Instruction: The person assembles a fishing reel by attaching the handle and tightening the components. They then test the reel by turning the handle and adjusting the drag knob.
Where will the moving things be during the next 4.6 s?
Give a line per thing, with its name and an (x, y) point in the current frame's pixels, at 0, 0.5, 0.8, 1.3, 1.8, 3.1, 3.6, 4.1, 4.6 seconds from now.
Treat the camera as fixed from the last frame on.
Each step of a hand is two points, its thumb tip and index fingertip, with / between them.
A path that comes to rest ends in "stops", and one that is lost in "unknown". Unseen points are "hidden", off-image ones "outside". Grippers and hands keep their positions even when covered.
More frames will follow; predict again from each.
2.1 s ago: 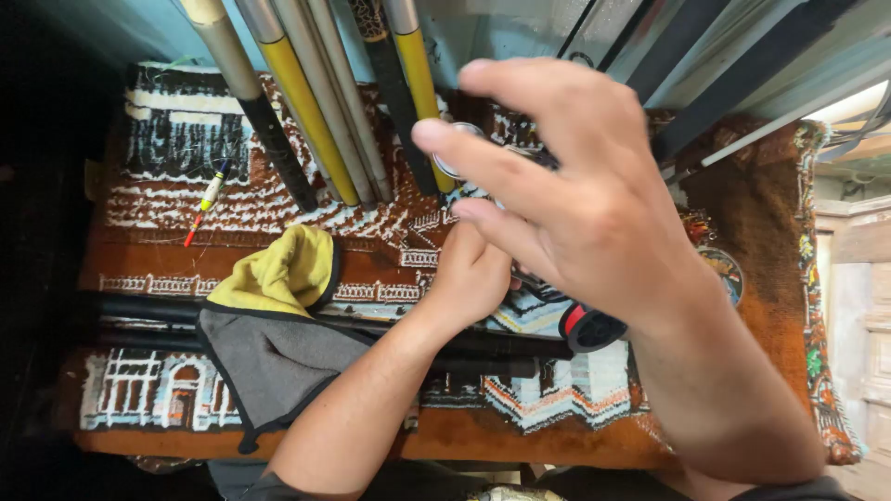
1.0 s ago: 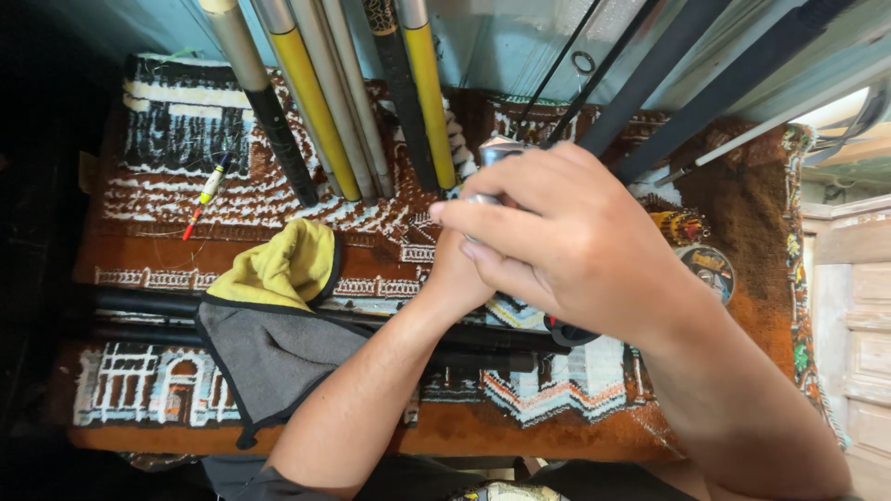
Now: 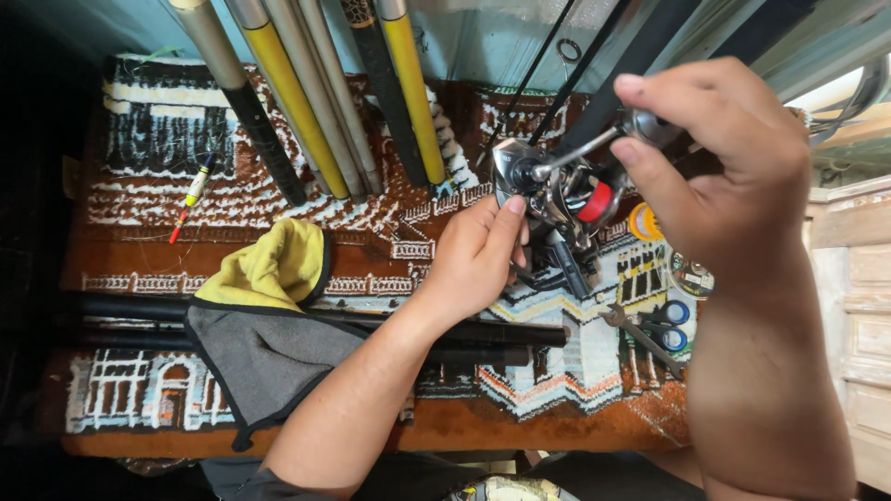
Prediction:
silver spinning reel with red line: (554, 184) (529, 167) (496, 150) (509, 158) (524, 173) (543, 193) (517, 167) (554, 204) (536, 185)
left hand: (519, 201)/(523, 241) (487, 188)/(505, 224) (458, 182)/(483, 216) (472, 189)/(493, 220) (486, 201)/(496, 232) (503, 217)/(498, 242) (477, 196)/(489, 241) (499, 216)/(504, 253) (496, 209)/(492, 237)
right hand: (619, 130)/(628, 87) (670, 150)/(663, 66) (550, 199)/(607, 107) (538, 217)/(577, 179) (555, 213)/(588, 208) (630, 184)/(652, 179) (536, 245)/(542, 228) (614, 183)/(606, 180) (607, 210)/(610, 219)

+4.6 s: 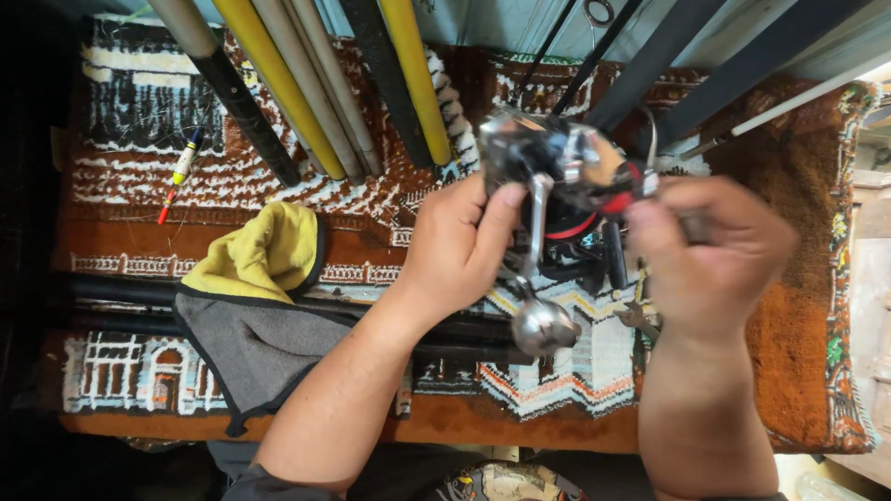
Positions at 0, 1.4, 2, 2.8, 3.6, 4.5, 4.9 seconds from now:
silver spinning reel with red line: (564, 164) (537, 143) (573, 182) (566, 173) (558, 165) (570, 178) (525, 134)
left hand: (515, 192)/(508, 224) (482, 169)/(501, 225) (522, 197)/(512, 239) (515, 193)/(505, 233) (507, 188)/(509, 233) (520, 197)/(514, 235) (471, 164)/(489, 203)
right hand: (644, 196)/(647, 208) (577, 208)/(573, 215) (656, 164)/(693, 159) (652, 180)/(661, 185) (656, 184)/(658, 181) (661, 160)/(673, 149) (550, 216)/(562, 208)

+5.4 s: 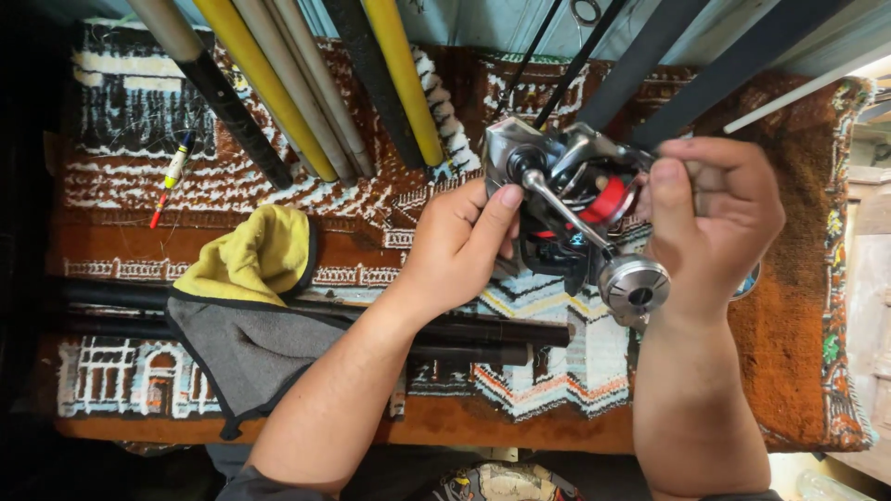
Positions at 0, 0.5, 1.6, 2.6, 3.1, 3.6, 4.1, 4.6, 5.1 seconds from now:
silver spinning reel with red line: (564, 174) (530, 142) (570, 178) (573, 185) (543, 151) (524, 143) (570, 178) (543, 154) (545, 161)
left hand: (514, 194)/(511, 236) (500, 190)/(506, 207) (528, 214)/(516, 211) (530, 218)/(519, 231) (513, 189)/(513, 169) (502, 193)/(498, 189) (528, 210)/(516, 200) (500, 191)/(490, 182) (510, 190)/(503, 194)
right hand: (664, 158)/(671, 157) (562, 201)/(558, 199) (668, 148)/(685, 163) (674, 146)/(672, 146) (606, 201)/(613, 208) (559, 212)/(552, 216) (661, 150)/(661, 137) (603, 202)/(613, 204) (593, 188)/(588, 183)

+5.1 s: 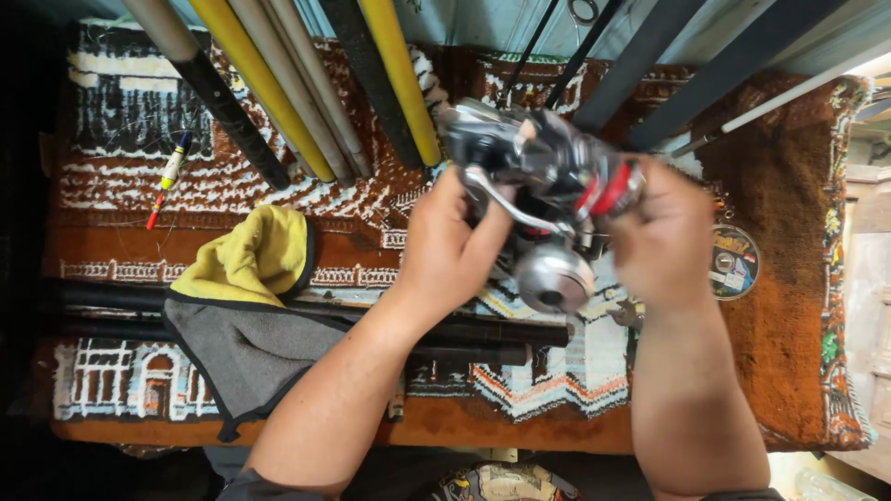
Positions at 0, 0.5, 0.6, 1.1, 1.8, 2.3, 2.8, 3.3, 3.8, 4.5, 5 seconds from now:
silver spinning reel with red line: (543, 160) (563, 171) (567, 176) (555, 168) (531, 143) (531, 143) (536, 147) (533, 143) (532, 146) (522, 137) (568, 185)
left hand: (508, 190)/(501, 194) (516, 206)/(511, 185) (522, 210)/(512, 201) (512, 198)/(497, 208) (494, 183)/(481, 199) (495, 181)/(481, 198) (497, 182)/(484, 202) (494, 184)/(483, 199) (496, 189)/(491, 180) (492, 183)/(482, 183) (526, 221)/(519, 224)
right hand: (591, 187)/(586, 183) (657, 175)/(667, 179) (663, 167)/(664, 167) (592, 173)/(604, 154) (569, 179)/(575, 155) (564, 182)/(570, 162) (601, 201)/(585, 184) (552, 219)/(586, 222) (568, 217)/(585, 204) (542, 212)/(559, 207) (658, 151)/(654, 145)

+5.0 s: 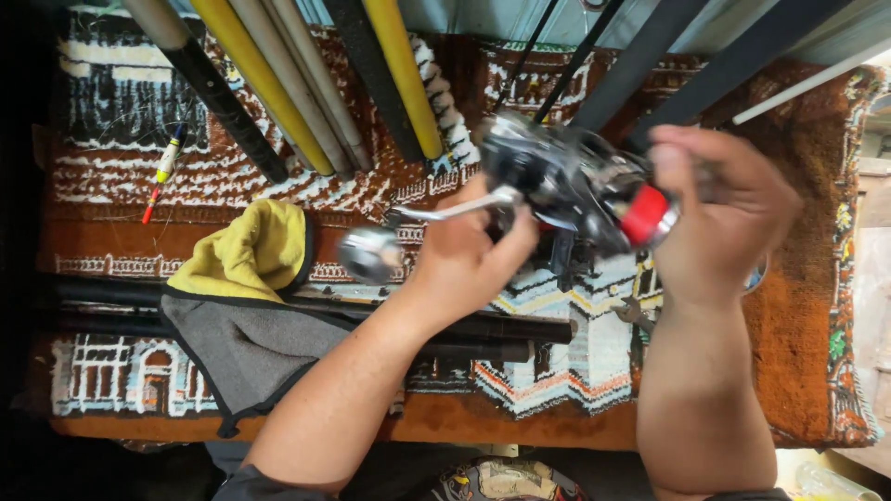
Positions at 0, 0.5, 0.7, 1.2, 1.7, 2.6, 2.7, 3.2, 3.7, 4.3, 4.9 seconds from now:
silver spinning reel with red line: (578, 181) (546, 151) (579, 179) (526, 137) (575, 183) (544, 162) (524, 139) (554, 164) (572, 176) (558, 161) (536, 146)
left hand: (534, 218)/(526, 221) (517, 203)/(508, 195) (531, 230)/(529, 214) (496, 189)/(484, 186) (533, 217)/(532, 203) (513, 207)/(511, 175) (499, 192)/(488, 172) (523, 210)/(526, 200) (537, 211)/(543, 176) (516, 208)/(516, 187) (504, 191)/(497, 176)
right hand: (672, 147)/(668, 140) (612, 203)/(625, 216) (699, 161)/(704, 151) (551, 222)/(569, 210) (676, 150)/(665, 148) (579, 208)/(599, 183) (553, 215)/(577, 227) (621, 170)/(611, 185) (689, 163)/(702, 148) (658, 200)/(659, 207) (572, 214)/(588, 222)

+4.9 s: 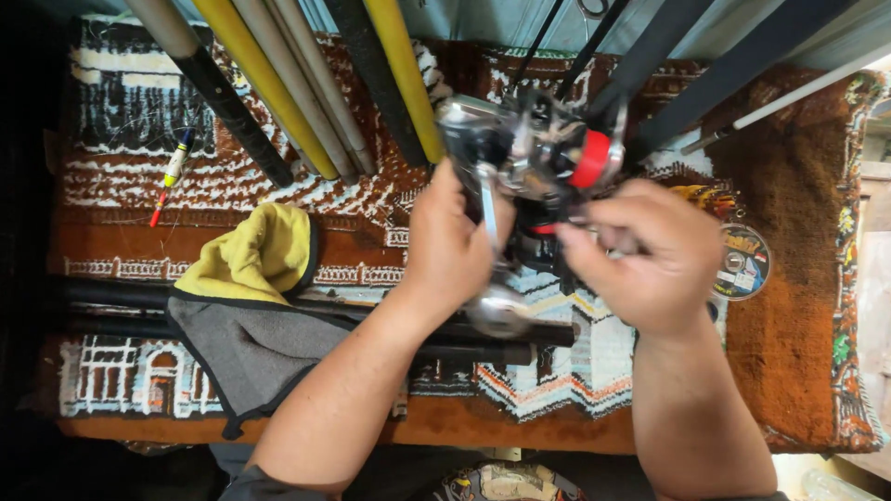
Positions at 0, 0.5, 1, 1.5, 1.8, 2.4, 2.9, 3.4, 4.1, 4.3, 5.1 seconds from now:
silver spinning reel with red line: (533, 146) (535, 148) (579, 188) (558, 154) (578, 180) (578, 181) (532, 139) (575, 185) (574, 186) (534, 148) (525, 125)
left hand: (502, 191)/(495, 176) (505, 194)/(503, 179) (530, 225)/(526, 211) (526, 211)/(516, 205) (526, 219)/(506, 222) (532, 217)/(530, 231) (506, 184)/(494, 193) (526, 225)/(528, 196) (527, 215)/(529, 204) (510, 193)/(498, 191) (515, 166)/(505, 157)
right hand: (569, 214)/(585, 221) (574, 205)/(584, 209) (665, 155)/(652, 149) (635, 187)/(648, 212) (650, 167)/(641, 156) (691, 169)/(698, 179) (553, 218)/(570, 219) (652, 155)/(652, 155) (657, 149)/(658, 148) (577, 195)/(582, 204) (569, 183)/(582, 186)

